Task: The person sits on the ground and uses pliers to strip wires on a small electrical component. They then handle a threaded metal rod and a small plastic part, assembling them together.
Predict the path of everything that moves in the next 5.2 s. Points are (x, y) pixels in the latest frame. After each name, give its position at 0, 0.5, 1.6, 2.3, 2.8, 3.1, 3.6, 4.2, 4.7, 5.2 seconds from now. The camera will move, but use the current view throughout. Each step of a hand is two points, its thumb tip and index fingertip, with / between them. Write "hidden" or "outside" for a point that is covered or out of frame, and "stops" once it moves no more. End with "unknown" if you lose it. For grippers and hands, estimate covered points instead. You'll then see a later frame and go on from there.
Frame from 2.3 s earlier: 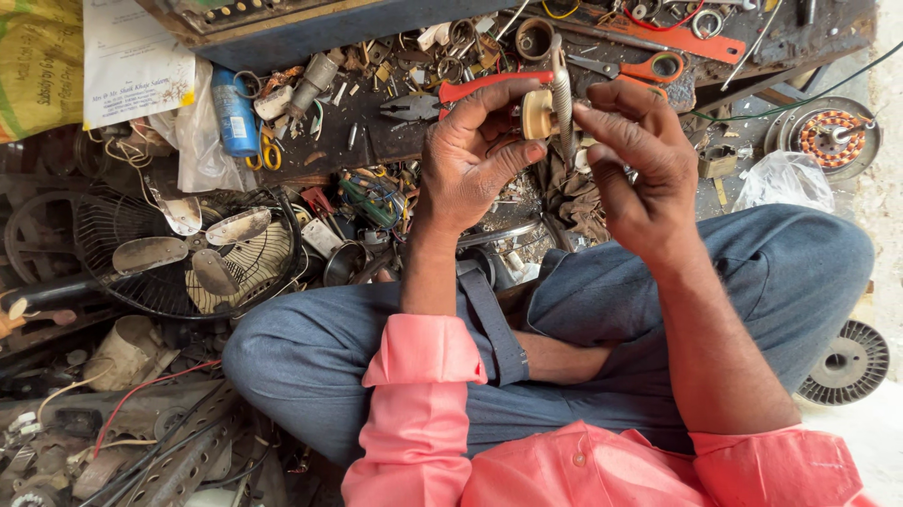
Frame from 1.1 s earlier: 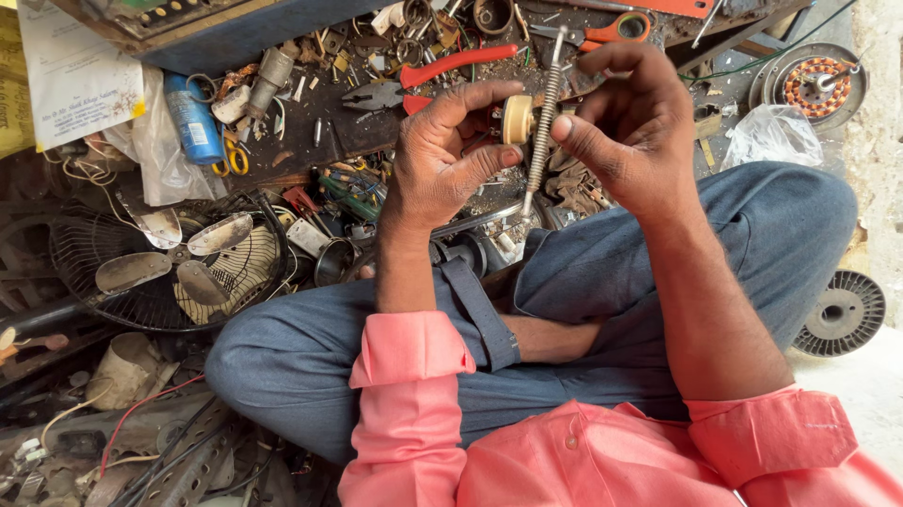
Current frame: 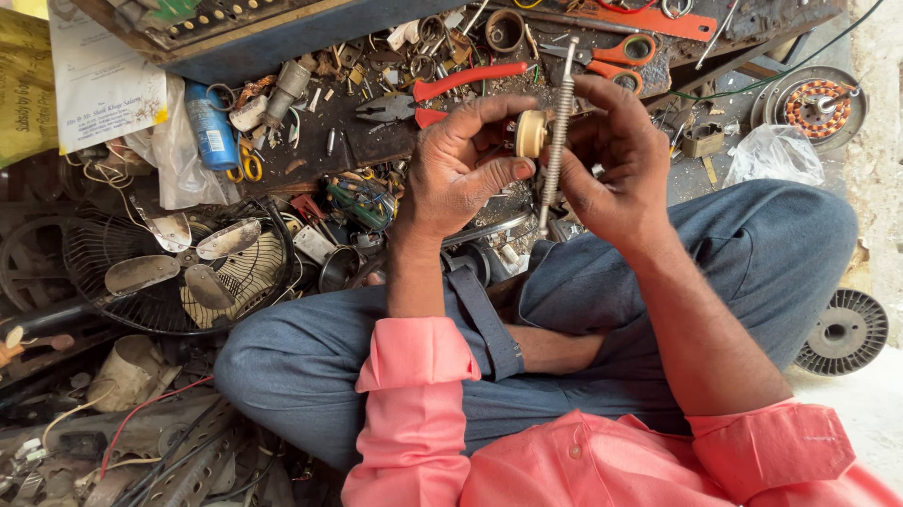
threaded metal rod: (559, 135) (542, 131) (535, 118) (536, 128) (542, 125) (544, 126) (544, 128) (516, 116) (504, 111) (509, 112)
small motor with cream plastic wheel: (531, 134) (516, 134) (507, 115) (516, 119) (516, 122) (519, 127) (521, 127) (496, 122) stops
left hand: (529, 172)/(526, 103) (515, 169)/(515, 103) (505, 153)/(503, 91) (509, 152)/(510, 94) (514, 158)/(513, 97) (514, 161)/(516, 97) (509, 164)/(519, 102) (483, 148)/(505, 87) (473, 152)/(494, 92) (479, 145)/(498, 89)
right hand: (550, 145)/(576, 81) (588, 134)/(570, 88) (607, 149)/(588, 58) (549, 163)/(568, 97) (594, 116)/(605, 92) (551, 155)/(549, 109) (624, 106)/(621, 117) (644, 74)/(652, 96) (634, 84)/(639, 98) (632, 84)/(642, 103)

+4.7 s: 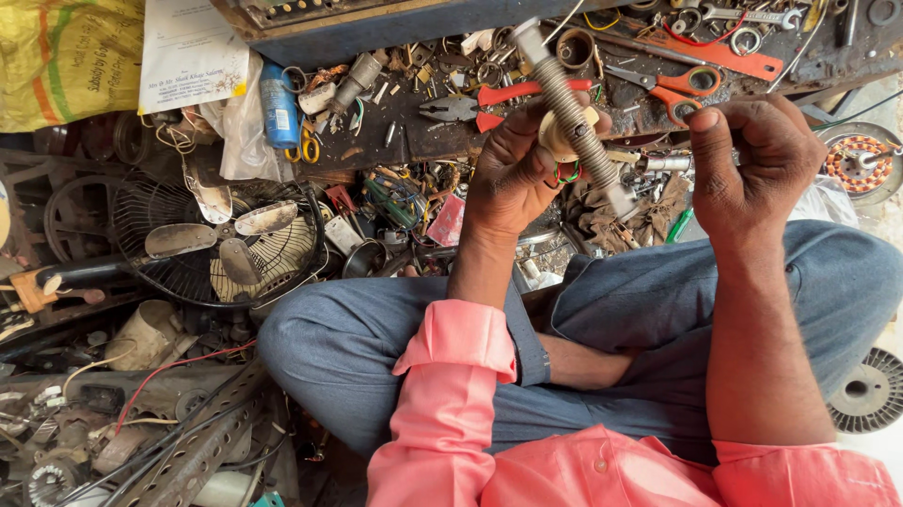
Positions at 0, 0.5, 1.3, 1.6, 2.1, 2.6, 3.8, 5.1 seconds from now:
threaded metal rod: (576, 124) (579, 125) (560, 130) (581, 108) (546, 116) (497, 173) (507, 197) (511, 198)
small motor with cream plastic wheel: (562, 134) (562, 129) (570, 116) (569, 115) (535, 127) (483, 186) (507, 198) (499, 208)
left hand: (540, 159)/(567, 105) (546, 153)/(571, 103) (547, 145)/(577, 89) (559, 136)/(574, 85) (519, 161)/(554, 91) (460, 235)/(507, 143) (491, 230)/(522, 175) (476, 241)/(509, 178)
right hand: (704, 113)/(704, 128) (701, 113)/(706, 133) (572, 146)/(588, 105) outside/(809, 42) (605, 205)/(611, 187) (580, 236)/(592, 202) (585, 178)/(577, 118) (550, 223)/(543, 193)

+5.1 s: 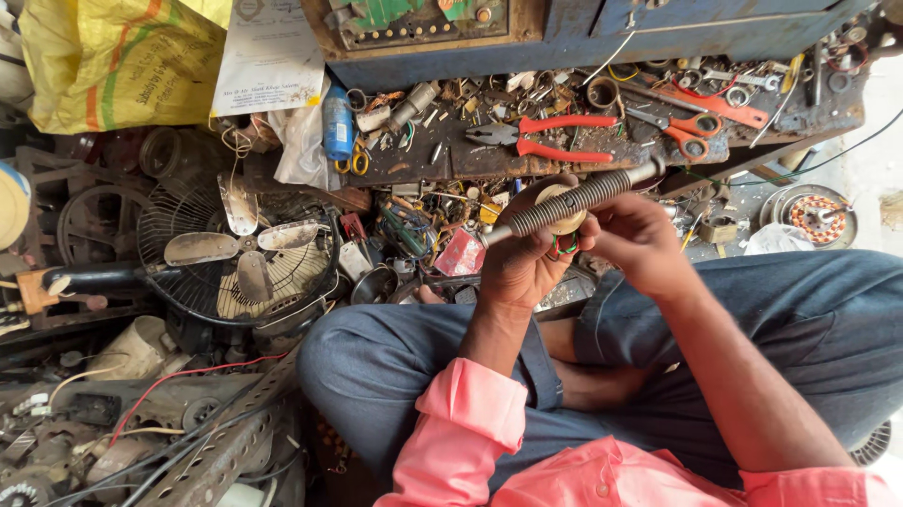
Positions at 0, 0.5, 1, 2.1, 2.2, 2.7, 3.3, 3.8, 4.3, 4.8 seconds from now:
threaded metal rod: (571, 201) (571, 205) (558, 199) (575, 205) (574, 205) (575, 203) (585, 200) (590, 208) (589, 205) (579, 186)
small motor with cream plastic wheel: (560, 210) (568, 211) (551, 209) (569, 211) (570, 212) (568, 214) (573, 209) (580, 215) (577, 213) (565, 196)
left hand: (542, 236)/(565, 186) (550, 228)/(574, 184) (542, 230)/(562, 182) (553, 233)/(576, 193) (552, 236)/(580, 191) (551, 235)/(577, 191) (557, 232)/(580, 187) (558, 236)/(589, 192) (551, 235)/(583, 194) (545, 228)/(578, 184)
right hand: (587, 237)/(578, 212) (683, 243)/(647, 204) (693, 225)/(639, 217) (716, 264)/(666, 274) (715, 253)/(666, 259) (704, 248)/(657, 235) (692, 297)/(632, 246) (691, 280)/(641, 270) (664, 242)/(670, 211) (647, 282)/(633, 295)

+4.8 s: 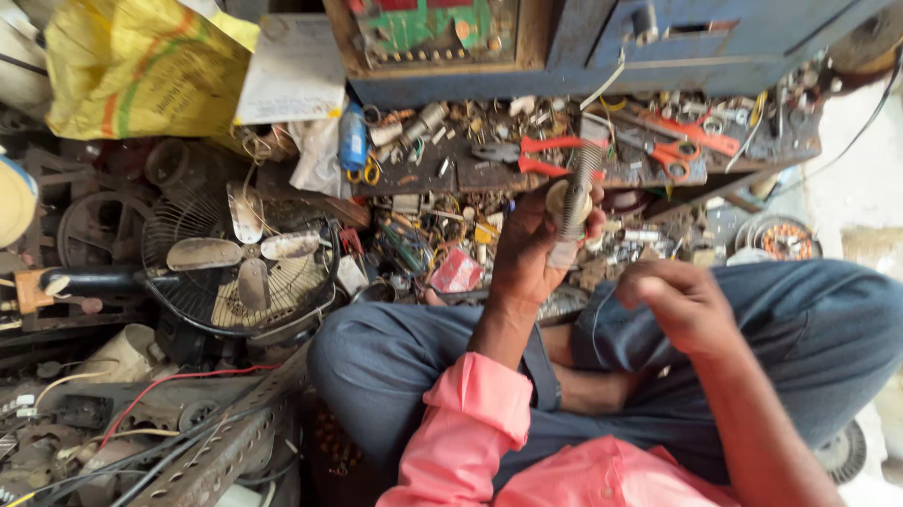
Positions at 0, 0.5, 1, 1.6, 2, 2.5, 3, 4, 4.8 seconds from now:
threaded metal rod: (580, 193) (574, 195) (573, 208) (572, 195) (573, 190) (569, 186) (569, 194) (569, 198) (570, 217)
left hand: (549, 230)/(578, 192) (544, 232)/(570, 187) (543, 240)/(561, 185) (542, 231)/(569, 187) (546, 210)/(566, 182) (539, 224)/(563, 175) (538, 226)/(568, 180) (539, 229)/(564, 180) (544, 235)/(576, 191)
right hand: (640, 284)/(627, 299) (550, 336)/(549, 325) (549, 334)/(551, 324) (616, 277)/(629, 240) (523, 387)/(564, 292) (629, 250)/(654, 215) (657, 219)/(653, 176) (641, 267)/(660, 198) (644, 161)/(622, 140)

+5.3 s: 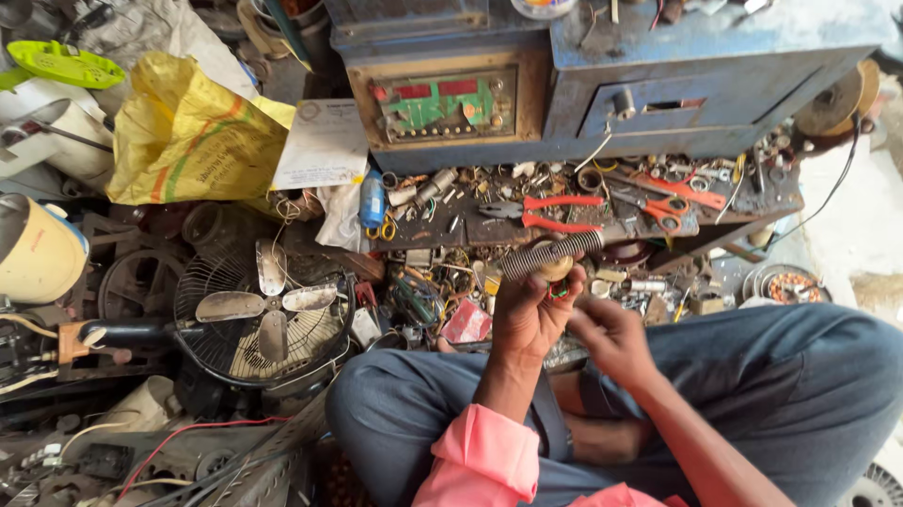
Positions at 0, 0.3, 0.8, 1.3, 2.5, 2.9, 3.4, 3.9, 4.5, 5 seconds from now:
threaded metal rod: (553, 252) (557, 254) (556, 262) (567, 259) (559, 264) (562, 260) (573, 262) (570, 255) (579, 266) (584, 266)
small motor with cream plastic wheel: (552, 261) (551, 263) (553, 268) (562, 267) (555, 269) (556, 269) (565, 271) (559, 265) (566, 273) (566, 275)
left hand: (536, 278)/(555, 235) (534, 287)/(554, 242) (542, 294)/(553, 245) (544, 289)/(565, 249) (549, 289)/(562, 247) (543, 293)/(558, 247) (551, 291)/(572, 255) (545, 287)/(567, 249) (549, 291)/(578, 248) (541, 295)/(572, 256)
right hand: (572, 315)/(569, 315) (536, 383)/(528, 365) (528, 374)/(516, 344) (676, 282)/(650, 227) (549, 373)/(559, 361) (549, 373)/(558, 361) (616, 277)/(599, 269) (642, 379)/(632, 329) (648, 348)/(665, 253) (771, 249)/(682, 228)

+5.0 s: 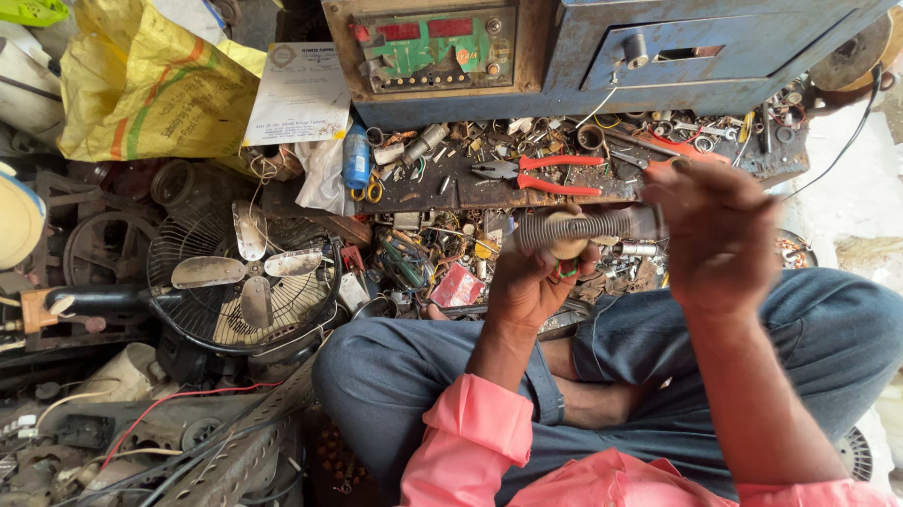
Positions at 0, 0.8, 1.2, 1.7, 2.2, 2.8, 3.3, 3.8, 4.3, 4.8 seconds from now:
threaded metal rod: (586, 227) (566, 225) (569, 227) (567, 226) (568, 225) (530, 233) (519, 228) (539, 236) (669, 158) (586, 225)
small motor with cream plastic wheel: (566, 237) (557, 233) (559, 234) (562, 233) (560, 232) (524, 233) (528, 231) (541, 230) (555, 230) (536, 237)
left hand: (539, 257)/(573, 217) (539, 257)/(566, 210) (541, 258)/(567, 211) (546, 258)/(568, 211) (547, 262)/(561, 208) (518, 254)/(528, 213) (520, 254)/(532, 206) (559, 251)/(549, 203) (543, 249)/(557, 209) (551, 269)/(519, 218)
right hand: (785, 208)/(691, 186) (549, 321)/(553, 305) (549, 324)/(549, 300) (636, 252)/(650, 204) (673, 229)/(679, 166) (602, 278)/(595, 259) (619, 283)/(618, 255) (577, 256)/(564, 202) (677, 179)/(644, 165) (607, 242)/(578, 222)

